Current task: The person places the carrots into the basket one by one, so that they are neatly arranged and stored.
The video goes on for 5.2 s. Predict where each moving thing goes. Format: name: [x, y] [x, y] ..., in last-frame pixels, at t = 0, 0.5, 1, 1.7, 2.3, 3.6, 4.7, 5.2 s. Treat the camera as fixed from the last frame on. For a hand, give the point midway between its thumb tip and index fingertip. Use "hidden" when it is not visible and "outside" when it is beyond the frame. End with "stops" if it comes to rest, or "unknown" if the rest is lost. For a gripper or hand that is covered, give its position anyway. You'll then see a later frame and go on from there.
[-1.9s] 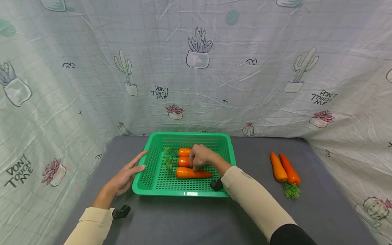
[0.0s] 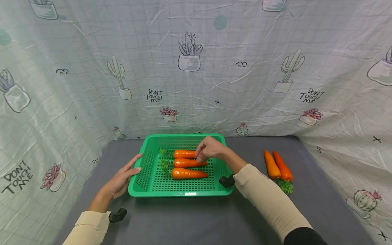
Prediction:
right hand: [196, 160] [201, 158] [206, 155] [214, 153] [221, 151] [247, 153] [270, 159] [269, 161]

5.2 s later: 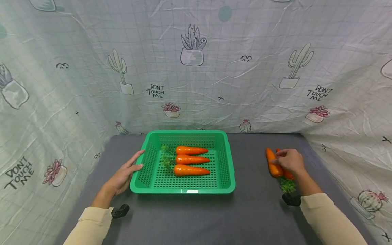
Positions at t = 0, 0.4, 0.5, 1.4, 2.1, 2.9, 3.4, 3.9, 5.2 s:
light orange carrot: [273, 163] [271, 162] [271, 163] [268, 163] [260, 161] [248, 162] [233, 163] [219, 167] [195, 168]
right hand: [273, 159] [267, 160] [267, 161] [262, 161] [256, 158] [249, 156] [242, 156] [230, 158] [204, 163]

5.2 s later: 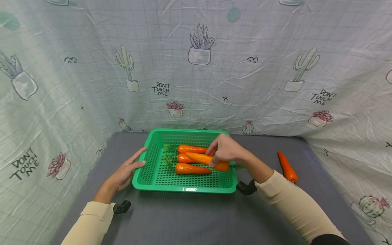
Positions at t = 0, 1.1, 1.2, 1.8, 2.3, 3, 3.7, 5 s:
light orange carrot: [208, 161] [197, 167] [196, 168] [194, 169] [194, 170] [195, 173] stops
right hand: [208, 162] [196, 169] [195, 169] [193, 168] [194, 170] [193, 173] [197, 174] [201, 153]

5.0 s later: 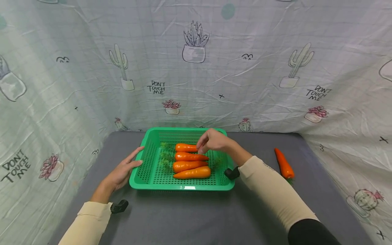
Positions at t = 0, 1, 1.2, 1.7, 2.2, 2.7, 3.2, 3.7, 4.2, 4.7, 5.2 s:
right hand: [197, 151] [219, 143] [224, 143] [234, 145] [247, 146] [259, 149] [269, 152] [278, 154] [284, 161] [283, 167] [283, 168]

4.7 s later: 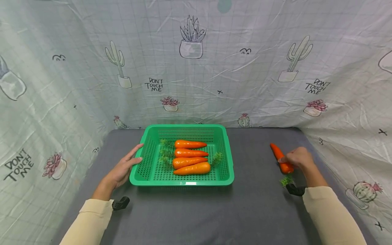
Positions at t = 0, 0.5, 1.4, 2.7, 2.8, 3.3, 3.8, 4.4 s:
dark orange carrot: [281, 159] [279, 157] [267, 150] [239, 154] [237, 154] [225, 155] [217, 155] [206, 159]
right hand: [283, 162] [282, 163] [272, 157] [252, 154] [250, 154] [240, 155] [230, 156] [216, 160]

